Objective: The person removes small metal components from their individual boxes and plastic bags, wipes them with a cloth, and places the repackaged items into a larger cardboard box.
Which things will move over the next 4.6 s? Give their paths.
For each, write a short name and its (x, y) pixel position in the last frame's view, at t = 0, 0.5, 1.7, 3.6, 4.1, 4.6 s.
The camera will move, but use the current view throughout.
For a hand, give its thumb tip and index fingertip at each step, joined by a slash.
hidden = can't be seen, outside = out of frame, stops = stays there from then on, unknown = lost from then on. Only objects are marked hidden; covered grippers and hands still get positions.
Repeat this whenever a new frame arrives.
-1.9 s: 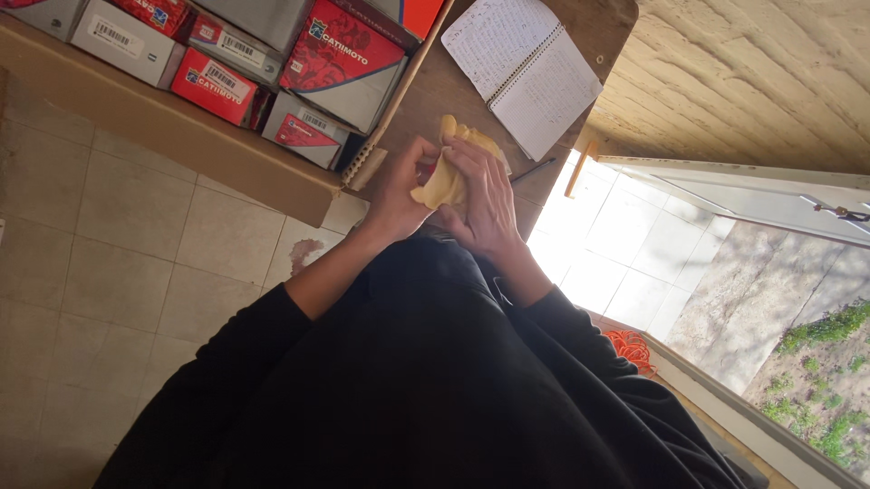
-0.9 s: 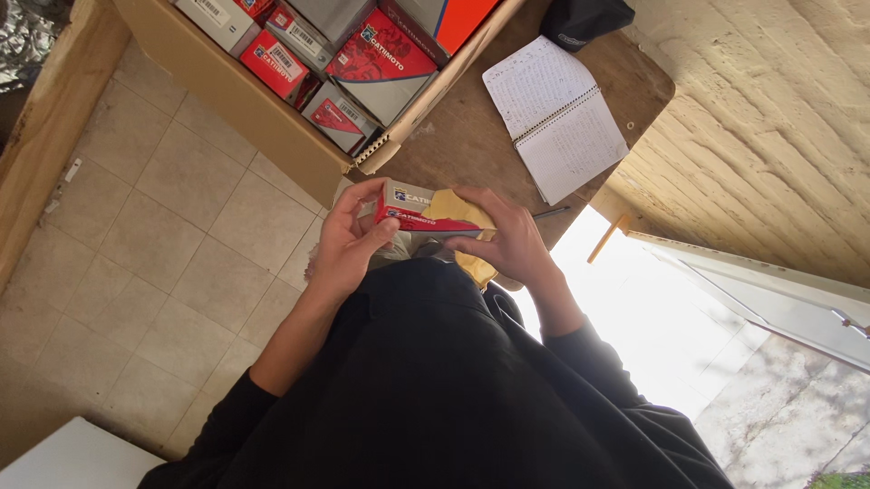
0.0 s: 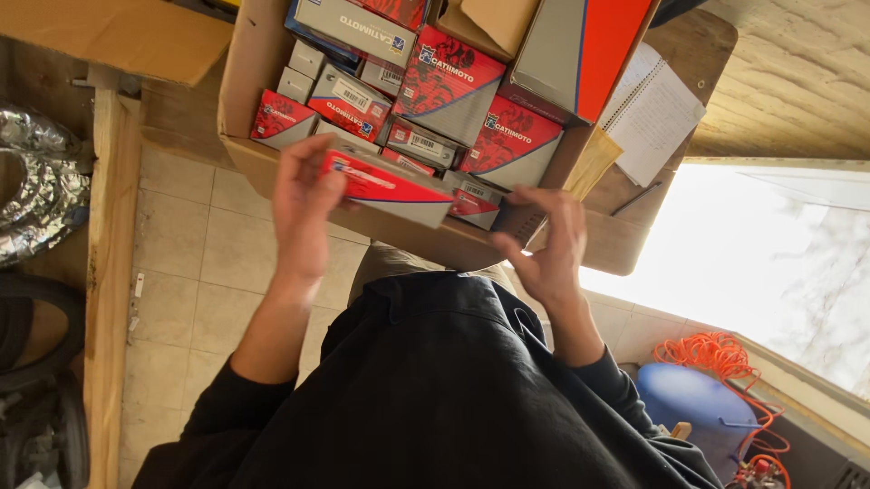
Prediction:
red and grey Catimoto box (wider): (386, 185) (416, 175) (347, 66) hidden hidden hidden
left hand: (339, 173)/(325, 139) (383, 208)/(353, 121) (321, 85)/(332, 59) (191, 427)/(194, 418) unknown
right hand: (484, 239)/(517, 192) (442, 214)/(463, 166) (416, 152)/(455, 112) unknown

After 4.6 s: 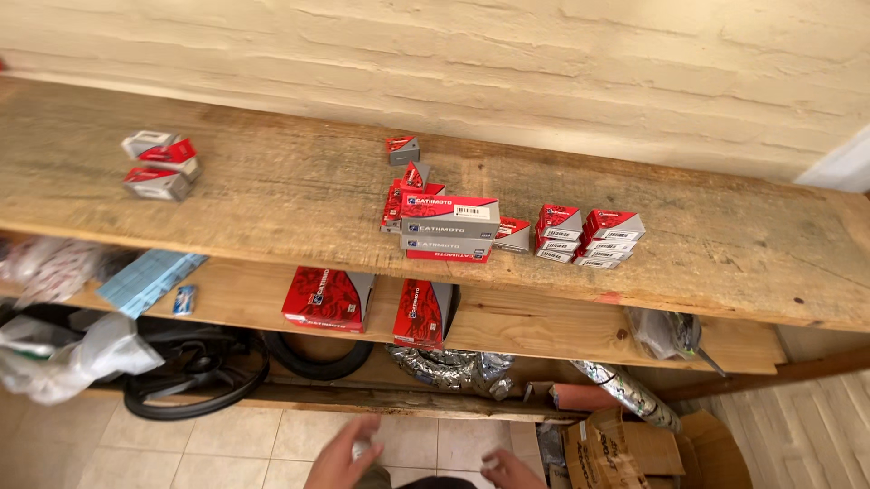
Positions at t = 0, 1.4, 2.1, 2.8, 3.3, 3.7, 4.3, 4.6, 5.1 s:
red and grey Catimoto box (slim): (450, 215) (475, 233) (516, 426) outside outside outside hidden hidden hidden
left hand: (383, 446)/(380, 424) (430, 268)/(409, 254) (455, 397)/(485, 390) outside outside outside unknown
right hand: (481, 468)/(483, 463) (524, 268)/(525, 246) (531, 470)/(567, 477) outside outside outside outside outside unknown

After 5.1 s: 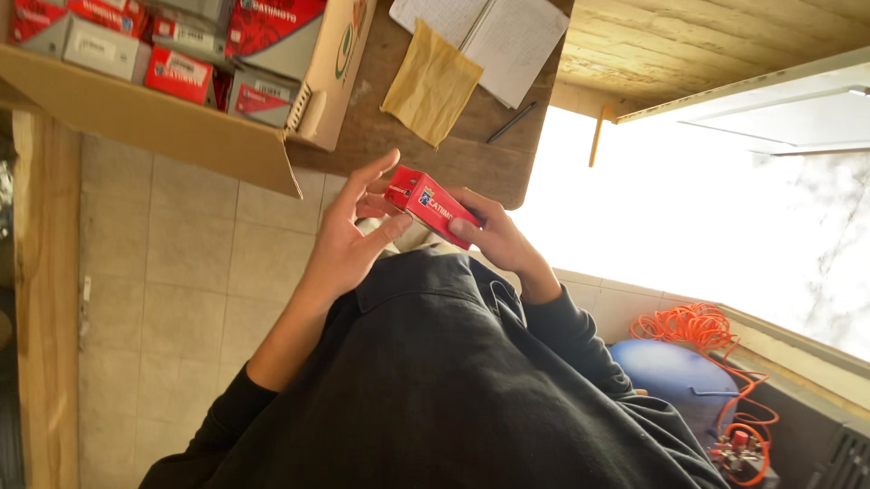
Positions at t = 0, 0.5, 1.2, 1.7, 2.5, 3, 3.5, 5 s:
red and grey Catimoto box (slim): (432, 208) (452, 192) (458, 180) (486, 150) (508, 153) (511, 133) (463, 143) (436, 91)
left hand: (413, 217)/(393, 150) (422, 202)/(410, 154) (401, 175)/(394, 149) (458, 146)/(459, 118) (479, 152)/(491, 106) (468, 144)/(470, 138) (413, 135)/(419, 125) (391, 100)/(409, 91)
right hand: (442, 224)/(431, 199) (465, 199)/(462, 175) (454, 188)/(463, 151) (470, 167)/(491, 115) (518, 182)/(524, 115) (526, 124)/(556, 85) (440, 130)/(460, 92) (437, 138)/(450, 138)

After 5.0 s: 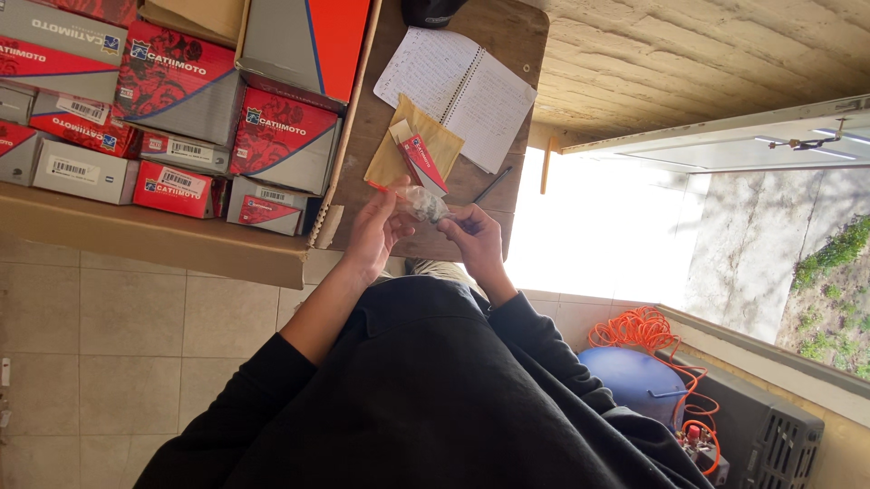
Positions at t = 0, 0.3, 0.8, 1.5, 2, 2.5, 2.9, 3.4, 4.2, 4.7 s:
small clear plastic bag: (423, 205) (437, 202) (457, 211) (462, 226) (427, 240) (441, 247) (462, 205) (452, 220) (458, 225) (444, 217)
small metal valve with brass stem: (426, 206) (439, 203) (462, 212) (457, 223) (420, 238) (395, 221) (393, 224) (399, 217) stops
thin red plastic tube: (385, 189) (397, 191) (413, 192) (419, 205) (392, 200) (361, 206) (378, 195) (394, 186) stops
left hand: (391, 190)/(404, 176) (408, 191)/(417, 182) (421, 192)/(429, 185) (440, 203)/(436, 211) (410, 200)/(407, 216) (362, 195)/(370, 205) (391, 201)/(386, 201) (506, 277)/(502, 272) (605, 310)/(601, 319) (418, 223)/(379, 214)
right hand: (438, 223)/(448, 220) (452, 219)/(470, 222) (482, 226)/(493, 226) (488, 236)/(493, 218) (429, 248)/(448, 245) (455, 255)/(470, 258) (465, 230)/(472, 230) (464, 196)/(460, 197) (429, 198)/(441, 167) (432, 198)/(454, 196)

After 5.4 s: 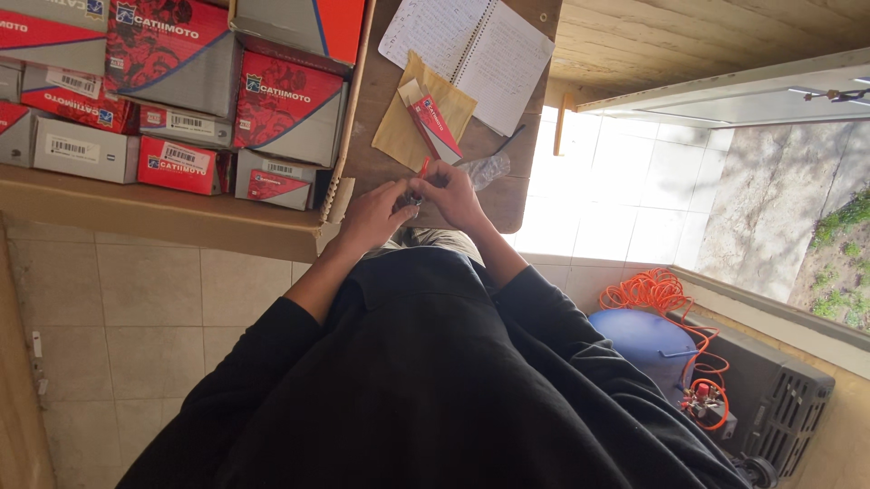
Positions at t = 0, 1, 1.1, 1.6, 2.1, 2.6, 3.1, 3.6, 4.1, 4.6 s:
yellow cloth: (420, 115) (420, 115) (420, 115) (420, 115) (420, 115) (420, 115) (428, 107) (492, 104) (483, 111) (472, 145)
small clear plastic bag: (485, 170) (485, 170) (485, 170) (483, 173) (486, 174) (465, 199) stops
small metal valve with brass stem: (408, 201) (412, 206) (404, 203) (395, 208) (416, 194) (404, 196) (466, 148) (452, 134) (473, 149) (437, 186)
thin red plastic tube: (424, 170) (455, 162) (442, 166) (433, 177) (433, 177) (433, 177) (433, 177) (433, 177) hidden hidden
left hand: (413, 210)/(411, 193) (414, 207)/(422, 186) (408, 205)/(415, 184) (400, 207)/(393, 189) (415, 196)/(414, 176) (406, 199)/(408, 179) (464, 157)/(470, 139) (448, 145)/(449, 130) (480, 156)/(474, 137) (441, 194)/(441, 180)
right hand: (404, 183)/(414, 183) (455, 159)/(456, 155) (444, 166)/(446, 164) (461, 195)/(481, 172) (480, 180)/(489, 186) (469, 133)/(480, 130) (455, 132)/(457, 135) (514, 113)/(516, 118) (487, 136)/(486, 131) (500, 128)/(483, 140)

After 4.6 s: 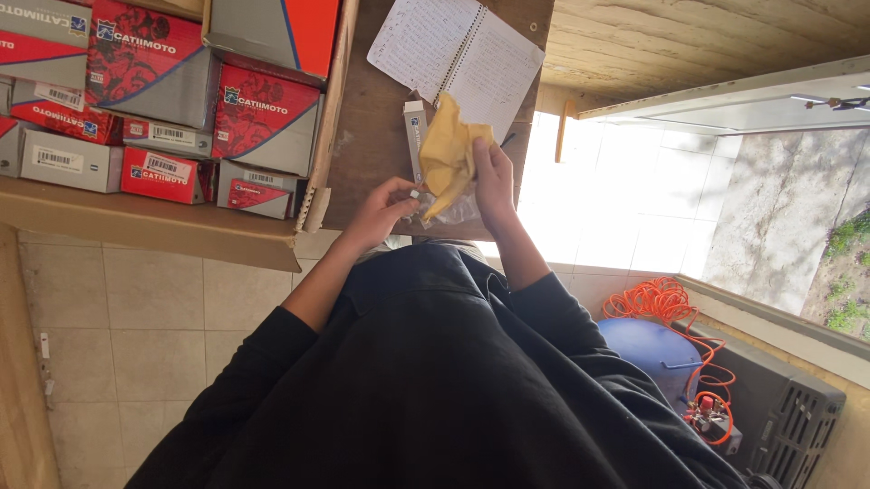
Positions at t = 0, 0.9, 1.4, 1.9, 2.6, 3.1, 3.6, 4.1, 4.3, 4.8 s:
yellow cloth: (450, 156) (477, 191) (439, 165) (460, 194) (476, 149) stops
small metal valve with brass stem: (413, 197) (397, 193) (387, 191) (387, 191) (387, 191) (386, 193) (395, 197) (410, 186) (409, 189) (432, 180)
thin red plastic tube: hidden (422, 193) (449, 170) (434, 193) (425, 182) (450, 170) (455, 163) (468, 154) (463, 159) (454, 156)
left hand: (420, 204)/(421, 191) (402, 197)/(399, 188) (437, 184)/(439, 182) (436, 199)/(434, 195) (416, 198)/(406, 191) (406, 206)/(385, 182) (398, 206)/(394, 189) (409, 193)/(401, 181) (410, 194)/(402, 182) (429, 189)/(423, 179)
right hand: (479, 140)/(463, 151) (494, 182)/(476, 180) (445, 184)/(437, 168) (470, 169)/(461, 191) (480, 175)/(497, 168) (445, 169)/(449, 171) (452, 160)/(469, 137) (471, 151)/(489, 132) (463, 157)/(482, 137) (439, 180)/(466, 133)

